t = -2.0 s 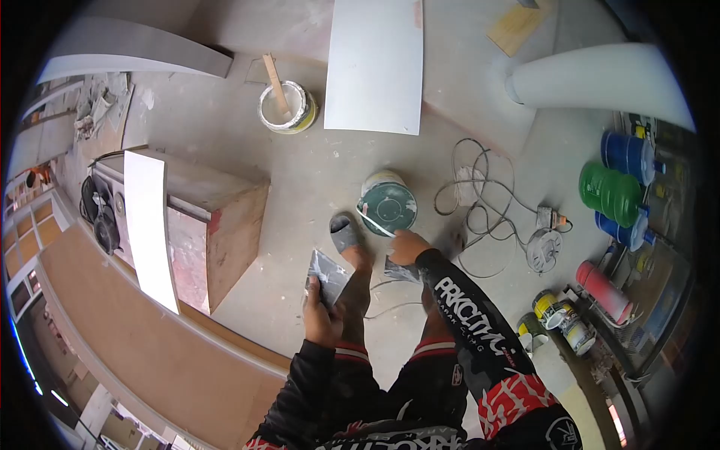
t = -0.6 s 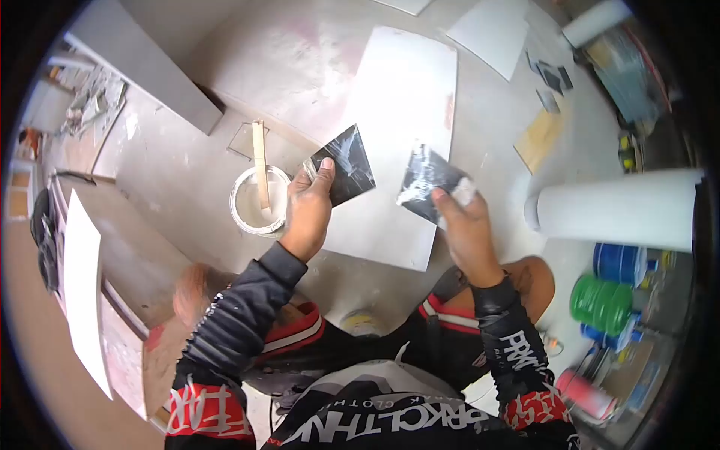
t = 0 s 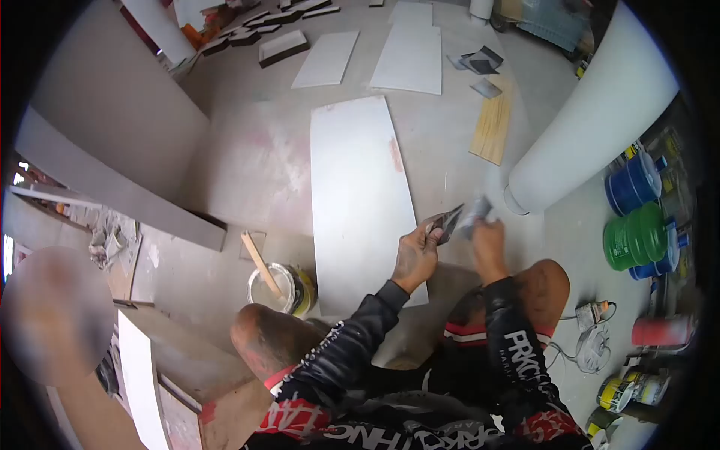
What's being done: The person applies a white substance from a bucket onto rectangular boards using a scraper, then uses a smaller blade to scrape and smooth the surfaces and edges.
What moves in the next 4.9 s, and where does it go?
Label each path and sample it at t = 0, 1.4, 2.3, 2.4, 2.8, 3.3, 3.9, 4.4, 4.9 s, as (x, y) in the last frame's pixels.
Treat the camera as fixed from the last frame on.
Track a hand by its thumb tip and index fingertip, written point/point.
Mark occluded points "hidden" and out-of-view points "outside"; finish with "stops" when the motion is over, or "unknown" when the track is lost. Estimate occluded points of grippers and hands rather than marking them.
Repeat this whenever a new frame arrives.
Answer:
wide shiny metal scraper blade: (446, 223) (515, 207) hidden hidden hidden (523, 207) (508, 210) (535, 218) (449, 193)
smaller dark scraper blade: (475, 216) hidden hidden hidden hidden hidden hidden hidden (517, 220)
left hand: (439, 228)/(443, 215) (501, 220)/(514, 199) (481, 230)/(486, 202) (467, 227)/(470, 200) (497, 237)/(502, 201) (521, 227)/(524, 197) (503, 221)/(509, 193) (534, 251)/(547, 232) (449, 191)/(449, 199)
right hand: (475, 219)/(479, 209) (511, 226)/(508, 224) (475, 207)/(473, 199) (477, 206)/(474, 198) (476, 205)/(474, 198) (484, 204)/(482, 197) (518, 222)/(507, 215) (513, 233)/(530, 212) (512, 231)/(521, 211)

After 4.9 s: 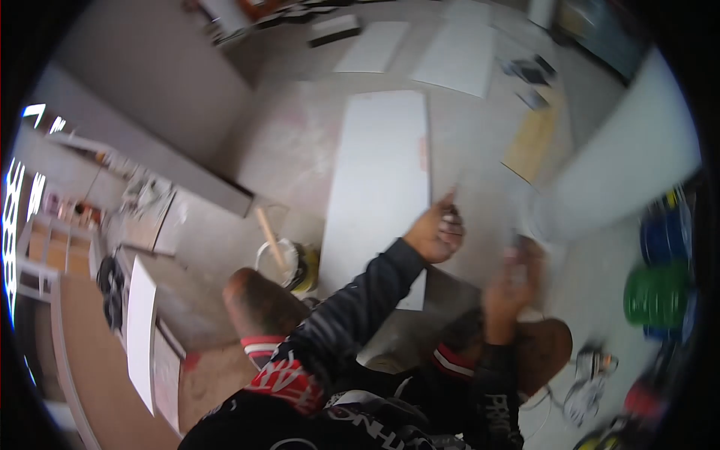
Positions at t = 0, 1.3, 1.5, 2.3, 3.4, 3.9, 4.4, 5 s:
wide shiny metal scraper blade: (452, 202) (411, 225) (293, 204) (320, 207) hidden (210, 259) (264, 269) (246, 259)
smaller dark scraper blade: (515, 247) (493, 222) (432, 171) (360, 196) (260, 262) (273, 273) (209, 273) (293, 271)
wooden stirring stick: (270, 237) (270, 237) (270, 237) (270, 237) (236, 246) (250, 253) (190, 246) (275, 245)
left hand: (453, 201)/(450, 209) (399, 226)/(408, 222) (274, 196)/(286, 198) (303, 198)/(315, 197) (169, 243)/(174, 239) (192, 253)/(199, 252) (254, 271)/(258, 264) (245, 265)/(248, 262)
right hand: (507, 258)/(522, 239) (489, 235)/(493, 217) (436, 179)/(429, 166) (377, 224)/(357, 197) (235, 243)/(242, 237) (252, 246)/(253, 239) (178, 239)/(177, 225) (279, 244)/(293, 241)

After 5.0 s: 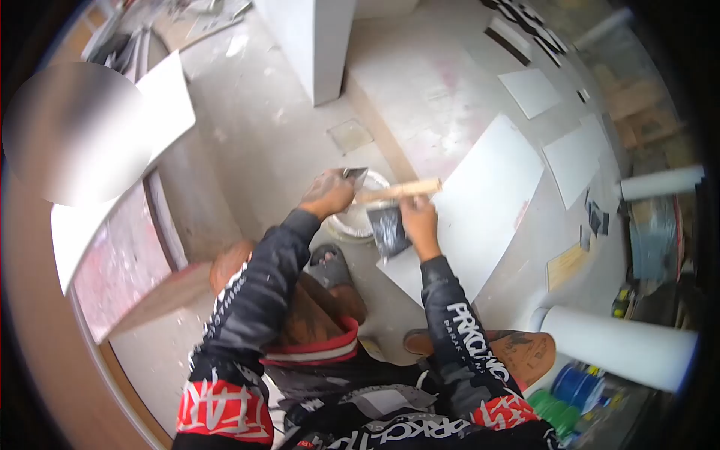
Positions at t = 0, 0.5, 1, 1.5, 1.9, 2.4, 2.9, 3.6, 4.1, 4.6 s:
wide shiny metal scraper blade: (353, 178) (382, 180) (386, 163) (426, 183) (405, 181) (506, 237) (494, 155) (410, 108) (414, 111) (420, 117)
smaller dark scraper blade: (389, 229) (425, 225) (412, 205) (442, 213) (530, 218) (542, 278) (560, 220) (537, 168) (546, 165) (542, 164)
wooden stirring stick: (396, 191) (418, 208) stops
left hand: (351, 186)/(347, 181) (367, 190)/(379, 175) (372, 179)/(385, 156) (391, 225)/(435, 202) (374, 161)/(390, 160) (505, 209)/(509, 217) (486, 131)/(488, 141) (413, 91)/(407, 94) (416, 93)/(413, 96) (426, 101)/(413, 103)
right hand: (403, 195)/(408, 199) (442, 222)/(432, 212) (435, 204)/(427, 200) (463, 188)/(444, 175) (543, 243)/(543, 213) (541, 300)/(540, 281) (566, 232)/(554, 212) (543, 175)/(538, 163) stops

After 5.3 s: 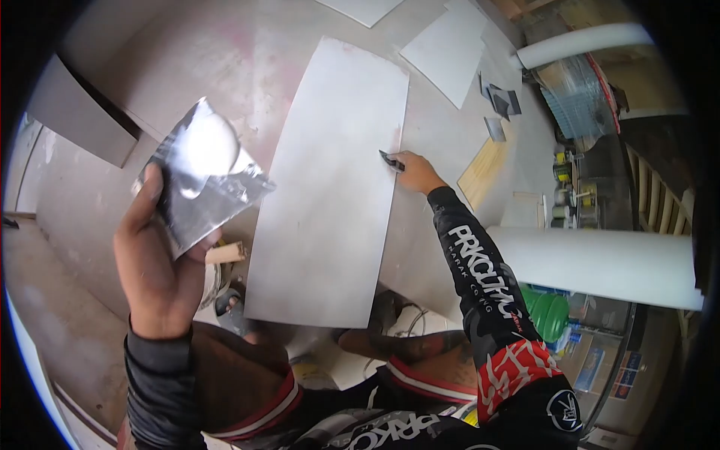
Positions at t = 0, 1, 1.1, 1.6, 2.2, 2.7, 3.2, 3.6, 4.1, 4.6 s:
wide shiny metal scraper blade: (207, 174) (325, 266) (338, 277) (327, 257) (356, 276) (377, 316) (370, 303) (376, 304) (368, 278) (413, 302)
smaller dark scraper blade: (391, 161) (378, 348) (417, 350) (371, 326) (413, 344) (412, 355) (367, 342) (365, 339) (379, 358) (426, 334)
left hand: (156, 169)/(179, 158) (300, 256)/(316, 251) (316, 264)/(330, 261) (292, 249)/(308, 235) (333, 263)/(346, 257) (364, 299)/(379, 299) (355, 281)/(375, 275) (356, 275)/(375, 273) (340, 257)/(360, 253) (396, 330)/(389, 288)
right hand: (402, 172)/(392, 157) (387, 364)/(378, 345) (406, 364)/(404, 344) (383, 336)/(371, 321) (418, 355)/(409, 332) (415, 360)/(403, 345) (374, 345)/(368, 337) (371, 349)/(371, 344) (385, 364)/(381, 356) (447, 337)/(438, 324)

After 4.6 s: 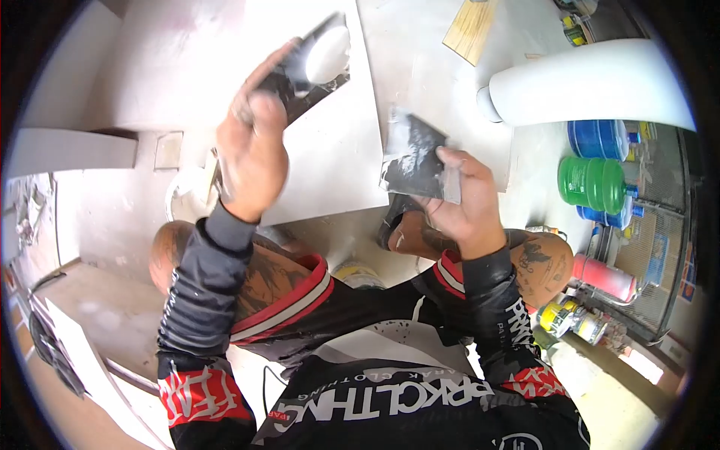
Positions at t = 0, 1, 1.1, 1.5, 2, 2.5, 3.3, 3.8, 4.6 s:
wide shiny metal scraper blade: (309, 70) (208, 115) (168, 102) (169, 99) (180, 93) (186, 90) (317, 108) (284, 67) (223, 77)
smaller dark scraper blade: (416, 157) (325, 135) (328, 122) (267, 118) (293, 119) (360, 105) (382, 139) (387, 45) outside
left hand: (278, 93)/(289, 76) (163, 110)/(197, 92) (130, 108)/(158, 89) (136, 105)/(158, 95) (146, 93)/(170, 84) (153, 93)/(176, 83) (274, 92)/(299, 90) (271, 121)/(301, 72) (223, 86)/(224, 71)
right hand: (445, 154)/(430, 143) (351, 146)/(317, 131) (357, 131)/(325, 117) (285, 121)/(267, 113) (314, 122)/(293, 114) (376, 118)/(360, 105) (404, 156)/(390, 99) (389, 66)/(392, 55) outside

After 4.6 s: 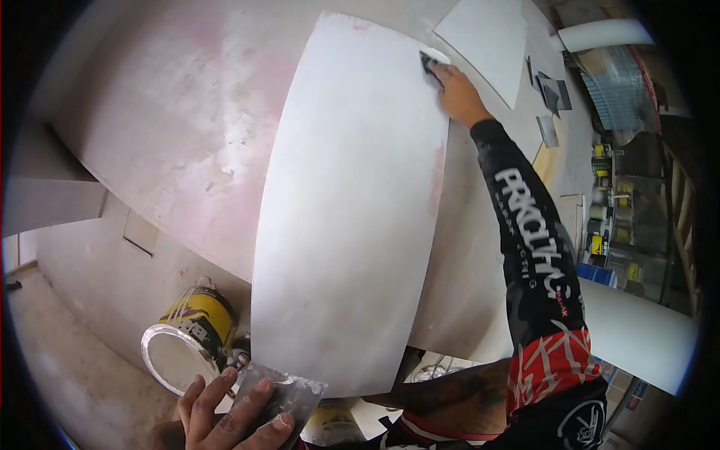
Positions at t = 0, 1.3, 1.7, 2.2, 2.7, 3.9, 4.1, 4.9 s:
wide shiny metal scraper blade: (276, 403) (287, 430) outside outside (404, 443) (115, 404) (127, 411) outside
smaller dark scraper blade: (432, 67) (438, 73) (437, 174) (398, 336) (378, 415) (452, 75) (449, 56) (412, 204)
left hand: (292, 447)/(284, 411) outside/(301, 434) outside outside outside/(407, 424) (83, 420)/(76, 373) (82, 404)/(85, 367) outside
right hand: (445, 82)/(435, 63) (456, 88)/(441, 73) (448, 192)/(437, 170) (410, 351)/(401, 332) (383, 422)/(379, 409) (464, 88)/(454, 66) (449, 65)/(444, 50) (432, 221)/(409, 194)

